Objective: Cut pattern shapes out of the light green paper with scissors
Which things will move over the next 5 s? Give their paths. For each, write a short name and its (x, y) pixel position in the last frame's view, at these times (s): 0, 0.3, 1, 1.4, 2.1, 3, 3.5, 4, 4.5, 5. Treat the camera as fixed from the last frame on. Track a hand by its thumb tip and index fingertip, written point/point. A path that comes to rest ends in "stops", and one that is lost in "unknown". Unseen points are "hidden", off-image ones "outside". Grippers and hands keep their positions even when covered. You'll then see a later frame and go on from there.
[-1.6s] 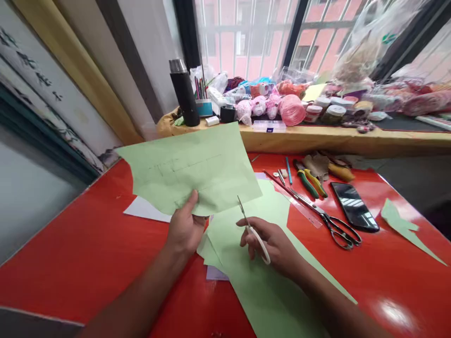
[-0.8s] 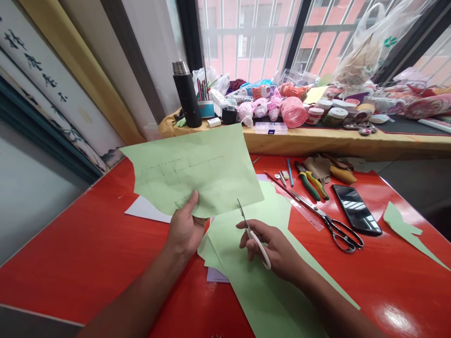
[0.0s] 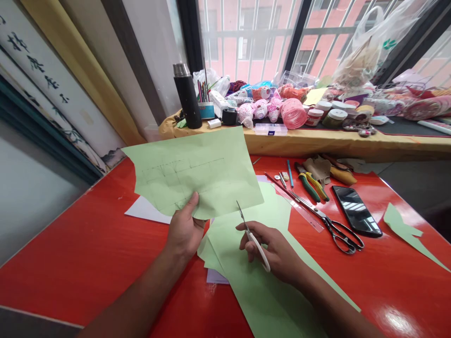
left hand: (197, 191)/(203, 189) (197, 192)/(202, 188) (196, 191)/(200, 187) (196, 191)/(200, 187) (196, 191)/(201, 188) (198, 192)/(203, 191) (200, 192)/(205, 196) (202, 194)/(206, 195) (205, 195)/(208, 198) (207, 197)/(210, 203)
right hand: (242, 241)/(237, 234) (241, 242)/(236, 233) (241, 243)/(236, 234) (241, 242)/(235, 233) (240, 239)/(238, 233) (240, 240)/(237, 232) (240, 237)/(238, 231) (240, 235)/(239, 231) (241, 233)/(239, 229) (244, 230)/(243, 234)

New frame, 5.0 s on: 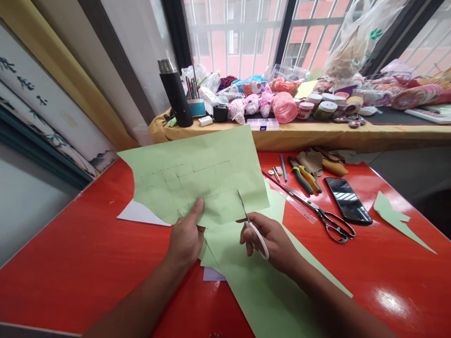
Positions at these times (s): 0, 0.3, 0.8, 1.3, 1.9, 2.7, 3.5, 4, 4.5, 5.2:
light green paper with drawn pattern: (197, 177) (196, 177) (195, 178) (197, 178) (196, 178) (198, 178) (183, 174) (187, 181) (205, 175) (195, 175)
white-handled scissors: (250, 223) (250, 223) (253, 222) (252, 221) (252, 221) (251, 221) (247, 227) (260, 214) (252, 221) (249, 224)
left hand: (203, 197)/(206, 202) (202, 195)/(207, 200) (204, 198)/(209, 198) (203, 201)/(209, 198) (202, 200)/(207, 199) (204, 200)/(206, 197) (191, 195)/(193, 190) (196, 199)/(193, 195) (201, 197)/(209, 195) unknown
right hand: (241, 227)/(240, 231) (244, 227)/(243, 234) (245, 223)/(245, 236) (244, 223)/(245, 234) (244, 224)/(245, 233) (242, 223)/(245, 232) (239, 232)/(234, 229) (253, 214)/(245, 214) (245, 223)/(239, 220) (241, 229)/(236, 226)

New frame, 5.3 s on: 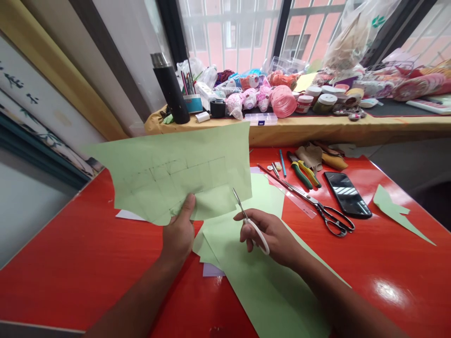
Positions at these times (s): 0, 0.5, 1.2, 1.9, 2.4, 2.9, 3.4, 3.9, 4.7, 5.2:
light green paper with drawn pattern: (192, 172) (185, 172) (198, 175) stops
right hand: (239, 225)/(235, 222) (238, 225)/(234, 223) (238, 227)/(234, 225) (241, 222)/(242, 231) (243, 220)/(244, 231) stops

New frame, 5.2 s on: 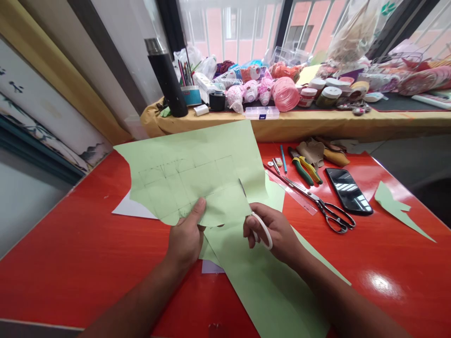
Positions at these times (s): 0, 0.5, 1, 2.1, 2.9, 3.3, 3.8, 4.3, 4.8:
light green paper with drawn pattern: (196, 174) (196, 173) (196, 174) (197, 174) (198, 176) (200, 177) (200, 177) (146, 156) (204, 190)
left hand: (205, 196)/(209, 208) (206, 195)/(210, 209) (205, 197)/(210, 210) (211, 201)/(209, 207) (209, 202)/(209, 210) (207, 200)/(208, 212) (209, 202)/(208, 210) (168, 182)/(165, 175) (200, 205)/(203, 198)
right hand: (244, 215)/(247, 228) (243, 215)/(246, 227) (243, 215)/(247, 227) (243, 217)/(249, 228) (244, 215)/(250, 227) (246, 213)/(252, 227) (245, 213)/(251, 226) (237, 226)/(233, 222) (255, 217)/(252, 206)

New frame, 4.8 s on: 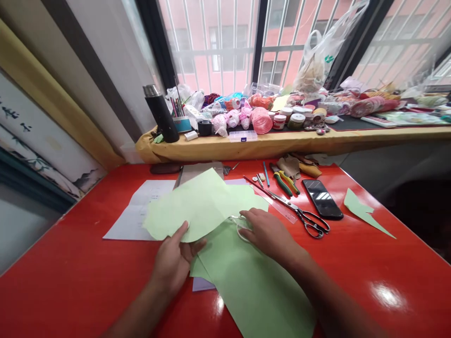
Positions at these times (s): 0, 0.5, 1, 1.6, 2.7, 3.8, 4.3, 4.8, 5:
light green paper with drawn pattern: (194, 207) (200, 213) (203, 211) (209, 217) (214, 226) stops
clear plastic ruler: (280, 207) (280, 207) (266, 203) (268, 205) (255, 196) (226, 204) stops
left hand: (191, 222)/(194, 215) (214, 264)/(226, 264) (191, 251)/(204, 239) (226, 239)/(227, 238) (245, 199)/(249, 199) (218, 228)/(225, 212) stops
right hand: (243, 229)/(240, 219) (266, 207)/(268, 203) (284, 212)/(289, 215) (284, 217)/(286, 218) (267, 225)/(266, 231) (246, 239)/(244, 227) (248, 237)/(247, 227) stops

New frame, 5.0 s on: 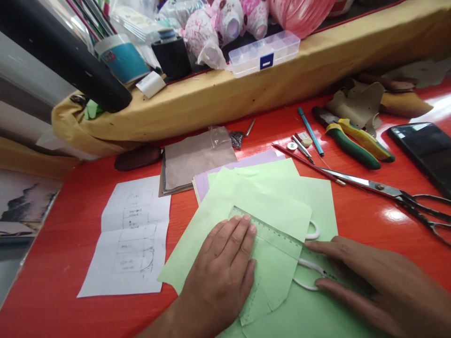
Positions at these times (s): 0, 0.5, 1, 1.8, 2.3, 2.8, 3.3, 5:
light green paper with drawn pattern: (242, 239) (242, 239) (242, 239) (242, 239) (242, 239) (231, 238) (202, 227) (270, 283)
white-handled scissors: (304, 256) (304, 256) (304, 256) (304, 256) (304, 256) (304, 256) (274, 258) hidden
left hand: (252, 257)/(258, 227) (251, 256)/(257, 227) (251, 256)/(257, 227) (249, 256)/(258, 227) (219, 220)/(197, 189) (216, 223)/(203, 196) (174, 225)/(178, 210) (217, 310)/(222, 271)
right hand: (317, 277)/(304, 247) (317, 277)/(303, 247) (317, 278)/(303, 247) (318, 279)/(304, 247) (437, 212)/(416, 198) (384, 175)/(366, 175) (296, 258)/(287, 238) unknown

